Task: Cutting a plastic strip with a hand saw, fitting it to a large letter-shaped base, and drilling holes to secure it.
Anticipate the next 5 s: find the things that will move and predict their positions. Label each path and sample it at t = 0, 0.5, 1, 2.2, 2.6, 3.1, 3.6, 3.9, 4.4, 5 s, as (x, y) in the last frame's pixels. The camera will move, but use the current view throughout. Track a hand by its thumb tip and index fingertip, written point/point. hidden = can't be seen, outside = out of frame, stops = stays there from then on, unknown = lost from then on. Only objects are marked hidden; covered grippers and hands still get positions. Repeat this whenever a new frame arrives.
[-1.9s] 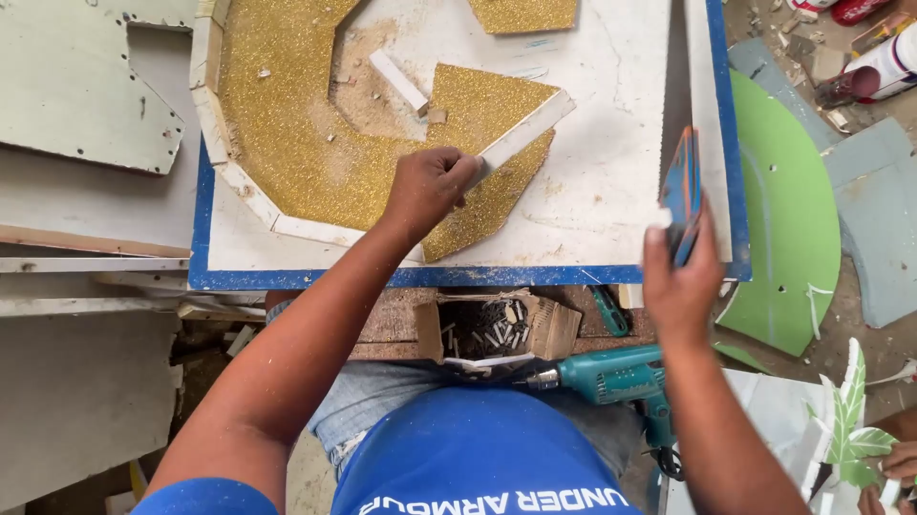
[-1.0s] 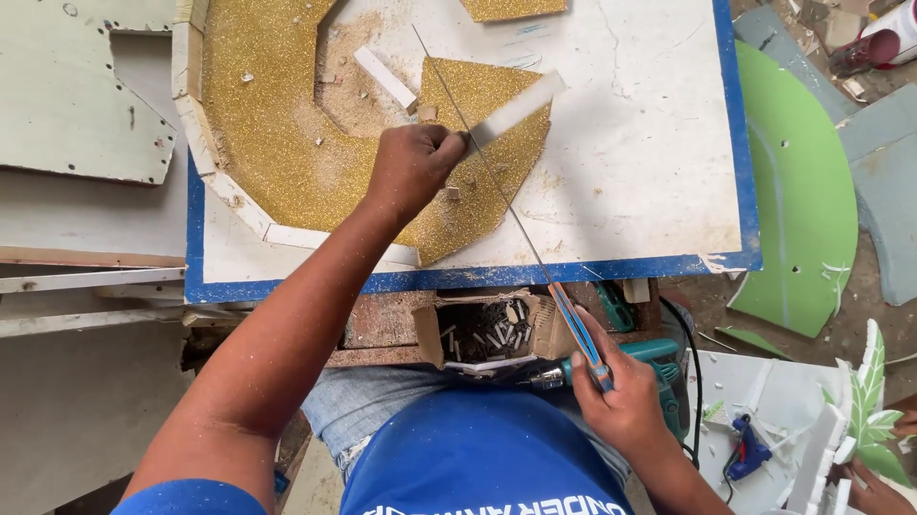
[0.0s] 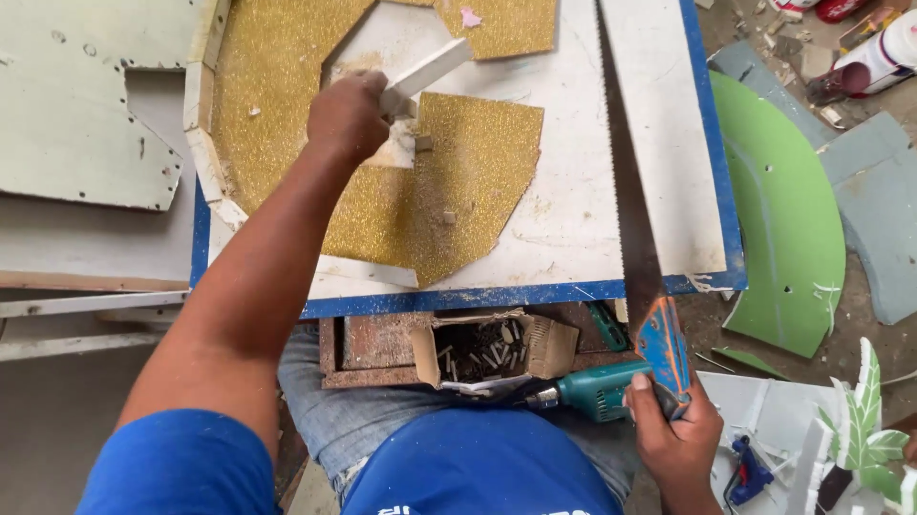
hand saw with blue and orange handle: (638, 243) (570, 244) (442, 231) (402, 249) (436, 282) (394, 232) (439, 280) (389, 224) (387, 222) (452, 290)
long white plastic strip: (424, 74) (445, 196) (419, 203) stops
short white plastic block: (401, 107) (421, 228) (403, 228) stops
left hand: (378, 112)/(385, 110) (413, 241)/(408, 208) (401, 250)/(387, 222) (377, 215)/(367, 221) (378, 213)/(366, 224) (379, 217)/(368, 225) (380, 214)/(370, 224) (379, 216)/(368, 225) (383, 214)/(369, 223) (387, 212)/(369, 226)
right hand: (639, 377)/(637, 384) (591, 373)/(592, 370) (505, 338)/(503, 296) (450, 337)/(449, 285) (486, 374)/(487, 322) (449, 318)/(441, 275) (496, 374)/(498, 320) (447, 312)/(443, 261) (447, 312)/(440, 274) (510, 384)/(509, 338)

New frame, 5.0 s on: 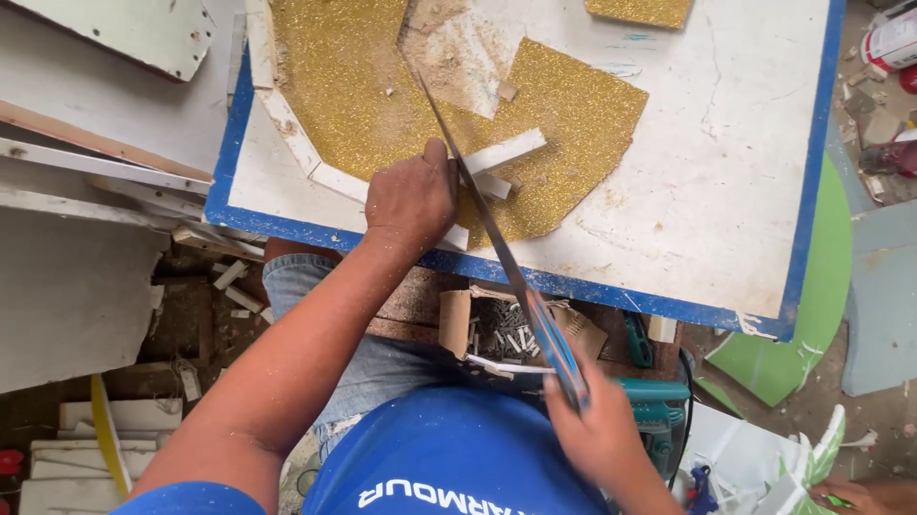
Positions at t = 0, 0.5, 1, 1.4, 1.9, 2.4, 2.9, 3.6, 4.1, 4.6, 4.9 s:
hand saw with blue and orange handle: (509, 265) (539, 327) (481, 202) (495, 232) (543, 332) (497, 238) (463, 161) (467, 169) (507, 262) (469, 176) (532, 312)
left hand: (460, 160)/(433, 169) (441, 161)/(436, 164) (447, 162)/(434, 164) (447, 163)/(433, 165) (449, 157)/(433, 165) (449, 159)/(434, 162) (450, 164)/(434, 163) (453, 163)/(437, 166) (444, 162)/(433, 165) stops
right hand: (550, 380)/(555, 331) (574, 437)/(587, 385) (518, 318)/(520, 271) (533, 345)/(530, 300) (580, 444)/(589, 399) (527, 339)/(529, 291) (495, 270)/(506, 230) (497, 273)/(506, 235) (535, 376)/(542, 319) (503, 280)/(497, 233) (568, 430)/(580, 375)

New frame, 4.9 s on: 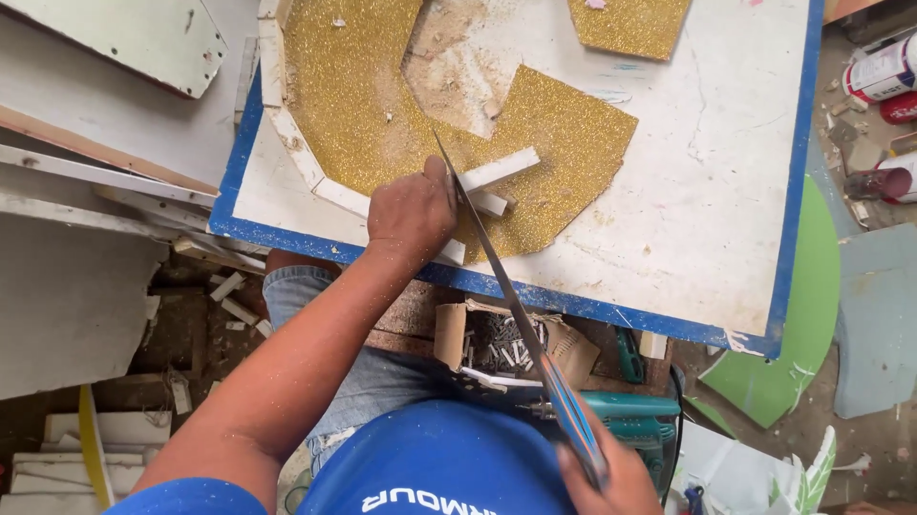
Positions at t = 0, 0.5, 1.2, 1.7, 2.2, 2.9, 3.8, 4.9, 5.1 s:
hand saw with blue and orange handle: (524, 326) (462, 182) (468, 197) (506, 282) (540, 352) (525, 326) (542, 348) (461, 188) (509, 293)
right hand: (559, 442)/(571, 388) (488, 285)/(491, 239) (498, 298)/(489, 257) (543, 393)/(543, 378) (578, 464)/(589, 407) (558, 438)/(561, 383) (583, 466)/(592, 422) (497, 285)/(499, 241) (552, 413)/(550, 367)

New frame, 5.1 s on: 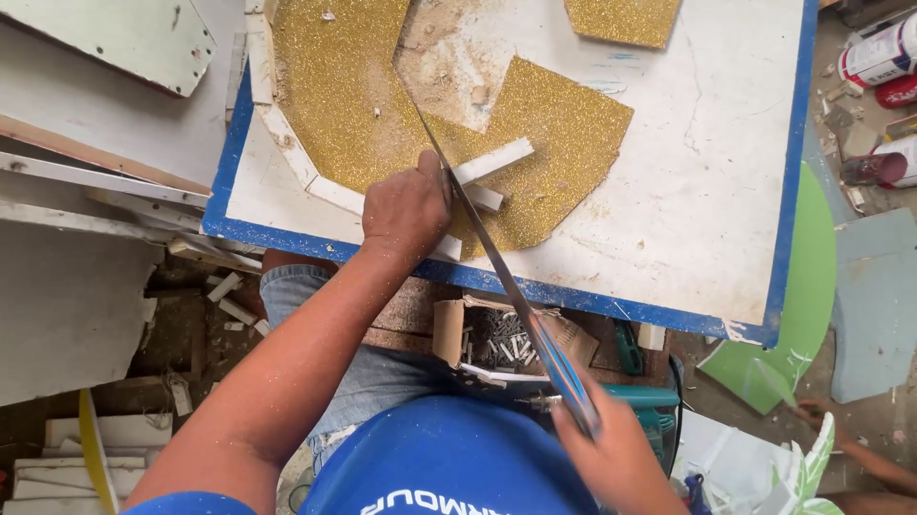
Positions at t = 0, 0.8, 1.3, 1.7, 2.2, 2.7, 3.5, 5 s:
hand saw with blue and orange handle: (509, 286) (528, 321) (459, 180) (542, 341) (500, 263) (463, 195) (456, 179) (466, 202)
right hand: (554, 405)/(551, 360) (569, 433)/(571, 379) (497, 281)/(500, 245) (583, 452)/(590, 407) (537, 371)/(536, 323) (500, 287)/(507, 248) (494, 276)/(485, 253) (501, 294)/(493, 269)

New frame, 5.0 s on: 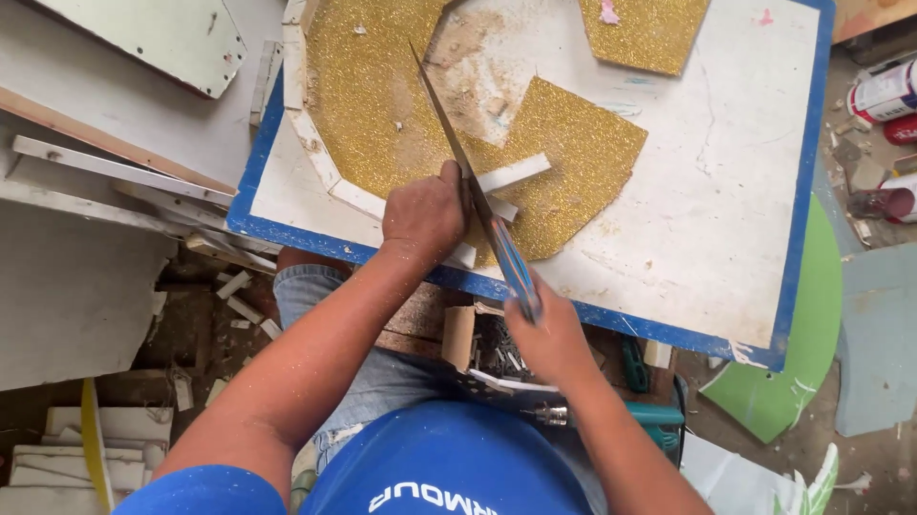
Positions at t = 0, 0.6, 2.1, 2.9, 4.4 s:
hand saw with blue and orange handle: (481, 207) (517, 298) (531, 316) (523, 305) (529, 318)
right hand: (511, 299)/(503, 275) (550, 412)/(554, 379) (568, 428)/(570, 377) (557, 411)/(558, 365) (563, 442)/(568, 384)

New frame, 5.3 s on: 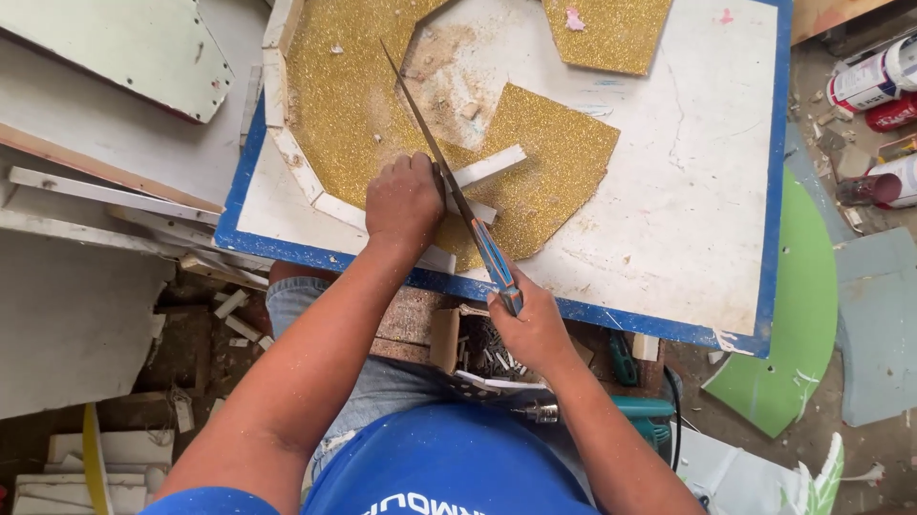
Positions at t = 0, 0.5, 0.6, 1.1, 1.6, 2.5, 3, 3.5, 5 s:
hand saw with blue and orange handle: (461, 203) (532, 334) (498, 271) (512, 304) (453, 185) (476, 235) (483, 245) (452, 183) (532, 347)
right hand: (494, 294)/(496, 256) (567, 434)/(578, 389) (536, 365)/(527, 333) (553, 415)/(554, 371) (489, 276)/(494, 245) (510, 331)/(508, 299) (521, 345)/(522, 317) (483, 274)/(481, 237) (568, 448)/(576, 403)

